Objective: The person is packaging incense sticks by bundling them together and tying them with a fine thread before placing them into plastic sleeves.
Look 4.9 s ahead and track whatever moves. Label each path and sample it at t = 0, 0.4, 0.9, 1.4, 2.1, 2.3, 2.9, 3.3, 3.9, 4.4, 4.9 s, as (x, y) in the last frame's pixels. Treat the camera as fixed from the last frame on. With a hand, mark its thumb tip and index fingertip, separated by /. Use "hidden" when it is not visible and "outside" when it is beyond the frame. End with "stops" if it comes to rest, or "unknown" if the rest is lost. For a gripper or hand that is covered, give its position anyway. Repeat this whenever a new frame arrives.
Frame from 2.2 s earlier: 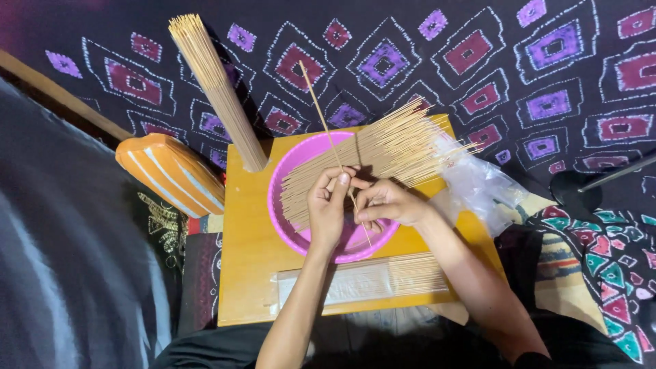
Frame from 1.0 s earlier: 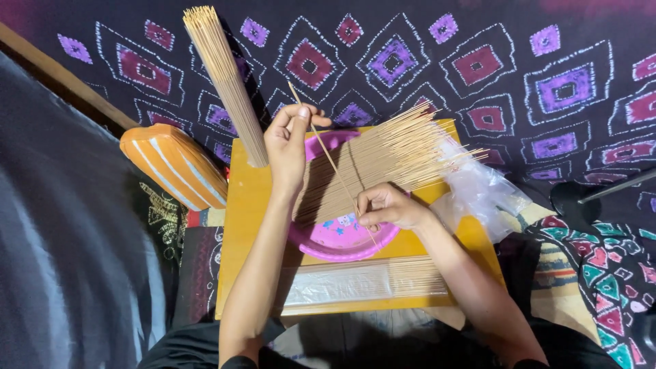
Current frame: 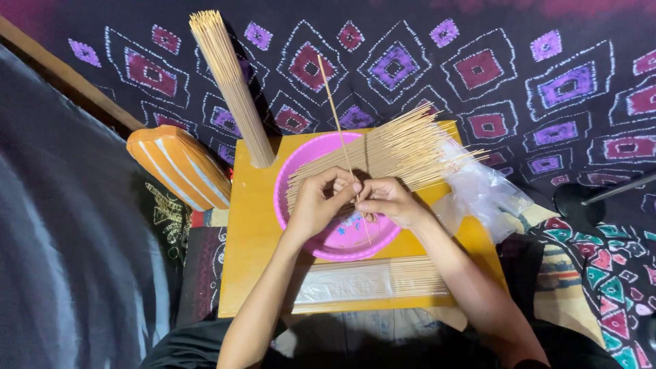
single tan incense stick: (344, 150) (339, 154) (340, 154) (351, 146) (337, 153) (330, 164) (332, 160) (340, 154) (325, 175) (377, 144) (377, 165)
left hand: (357, 191)/(358, 186) (346, 177)/(345, 170) (343, 164)/(344, 158) (267, 95)/(277, 111) (350, 178)/(350, 175) (323, 148)/(322, 148) (283, 133)/(280, 135) (361, 180)/(359, 173) (260, 96)/(273, 90) (371, 210)/(367, 184) (364, 235)/(368, 223)
right hand: (359, 207)/(361, 204) (356, 214)/(358, 210) (356, 210)/(359, 211) (359, 206)/(363, 206) (357, 204)/(360, 205) (357, 208)/(359, 210) (367, 203)/(365, 211) (367, 200)/(365, 207) (365, 222)/(362, 227) (370, 194)/(368, 199) (371, 190)/(369, 186)

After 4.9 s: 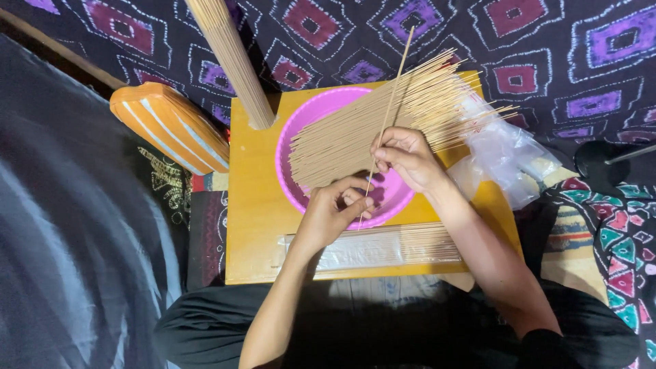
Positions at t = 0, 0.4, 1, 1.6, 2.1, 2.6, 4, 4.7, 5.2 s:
single tan incense stick: (384, 127) (379, 139) (371, 197) (377, 157) (377, 168) (359, 157) (415, 114) (419, 124) (413, 124)
left hand: (371, 204)/(375, 192) (371, 185)/(376, 179) (351, 247)/(353, 243) (366, 193)/(366, 190) (351, 209)/(353, 207) (327, 207)/(329, 204) (357, 159)/(361, 158) (357, 162)/(363, 165) (354, 160)/(358, 169)
right hand: (377, 154)/(375, 150) (373, 157)/(370, 153) (418, 118)/(412, 119) (368, 167)/(366, 160) (388, 156)/(384, 152) (432, 107)/(422, 102) (375, 158)/(373, 148) (462, 109)/(458, 104) (413, 128)/(413, 124)

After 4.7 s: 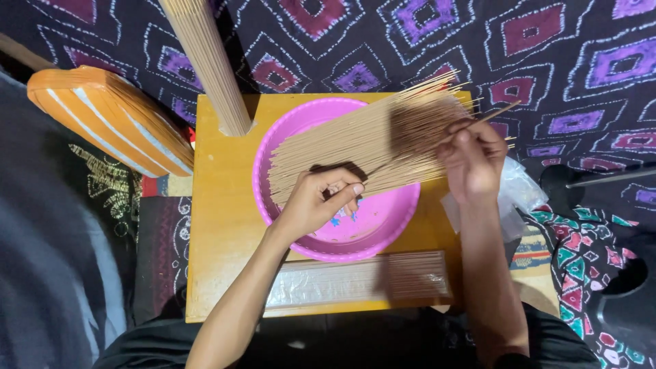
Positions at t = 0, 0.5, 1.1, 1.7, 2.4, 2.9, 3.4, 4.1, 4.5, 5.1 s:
single tan incense stick: (422, 150) (418, 150) (412, 154) (368, 99) (356, 93) (364, 93) (339, 109) (347, 112) (342, 106) (347, 108)
left hand: (357, 191)/(363, 194) (354, 188)/(358, 199) (356, 191)/(361, 200) (343, 173)/(349, 167) (348, 176)/(354, 169) (356, 174)/(359, 164) (350, 128)/(356, 119) outside (361, 171)/(354, 167) (361, 137)/(357, 142)
right hand: (462, 134)/(458, 128) (414, 152)/(413, 147) (443, 132)/(441, 132) (398, 159)/(385, 155) (344, 197)/(339, 193) (347, 195)/(344, 194) (344, 193)/(342, 193) (349, 195)/(346, 196) (351, 186)/(348, 185) (350, 183)/(347, 189)

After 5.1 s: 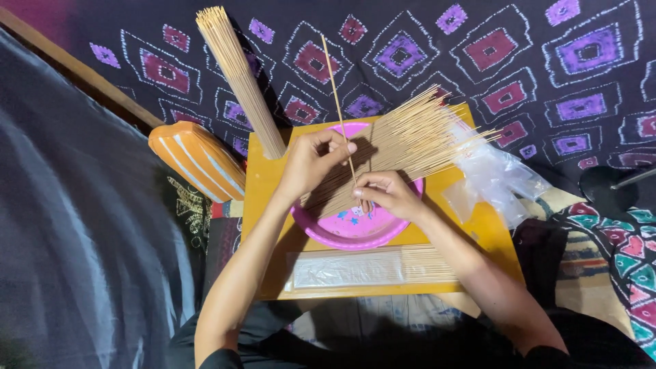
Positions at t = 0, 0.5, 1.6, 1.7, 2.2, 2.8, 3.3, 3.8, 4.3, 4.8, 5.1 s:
single tan incense stick: (343, 131) (324, 153) (314, 155) (316, 159) (325, 158) (309, 176) (312, 173) (318, 166) (308, 184) (308, 186) (314, 195)
left hand: (351, 151)/(349, 154) (257, 82)/(261, 84) (321, 156)/(320, 160) (303, 152)/(303, 156) (244, 163)/(256, 171) (360, 178)/(355, 173) (301, 173)/(298, 171) (271, 180)/(272, 182) (327, 181)/(322, 178) (236, 196)/(241, 193) (357, 201)/(342, 182)
right hand: (355, 193)/(354, 198) (357, 195)/(352, 193) (364, 184)/(357, 178) (365, 183)/(360, 179) (375, 171)/(368, 171) (366, 177)/(359, 177) (370, 172)/(366, 173) (376, 168)/(371, 168) (363, 175)/(358, 176) (364, 173)/(359, 174) (368, 195)/(362, 195)

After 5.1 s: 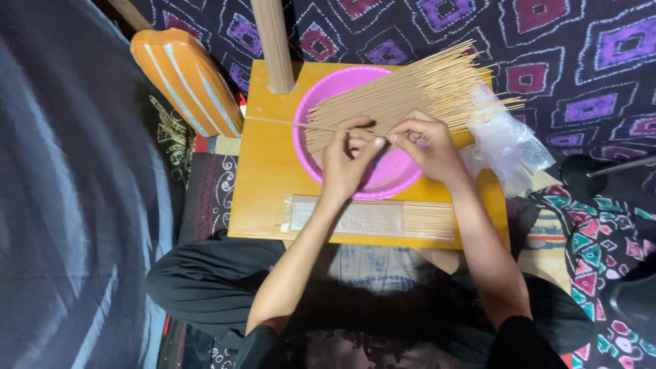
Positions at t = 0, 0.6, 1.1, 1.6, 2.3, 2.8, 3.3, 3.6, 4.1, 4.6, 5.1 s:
single tan incense stick: (334, 130) (370, 138) (491, 182) (516, 217) (480, 214) (449, 208) (420, 204) (417, 203) (424, 203) (398, 200) (369, 197)
left hand: (383, 144)/(369, 121) (343, 125)/(346, 128) (409, 182)/(408, 179) (429, 210)/(430, 205) (410, 218)/(412, 208) (375, 220)/(374, 201) (372, 219)/(377, 206) stops
right hand: (394, 140)/(388, 138) (432, 166)/(426, 162) (547, 211)/(544, 200) (583, 247)/(578, 233) (546, 238)/(541, 227) (512, 225)/(507, 215) (482, 210)/(476, 204) (477, 208)/(472, 201) (499, 216)/(497, 207) (474, 209)/(469, 198) (448, 202)/(439, 194)

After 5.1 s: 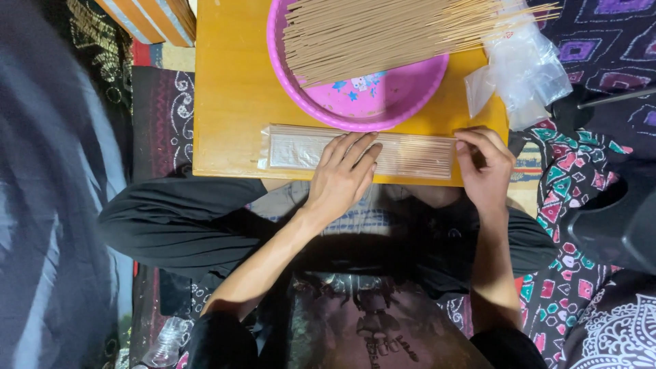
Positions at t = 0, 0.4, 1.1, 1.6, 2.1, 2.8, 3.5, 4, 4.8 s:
left hand: (374, 161)/(380, 145) (375, 163)/(381, 146) (380, 163)/(386, 146) (344, 158)/(344, 140) (373, 178)/(370, 140) (372, 186)/(369, 141) (373, 184)/(368, 143) stops
right hand: (461, 142)/(454, 134) (455, 144)/(447, 136) (403, 158)/(397, 151) (399, 154)/(396, 144) (359, 173)/(373, 140) (378, 177)/(395, 142) (371, 173)/(385, 145) (385, 171)/(398, 146) (353, 173)/(366, 141)

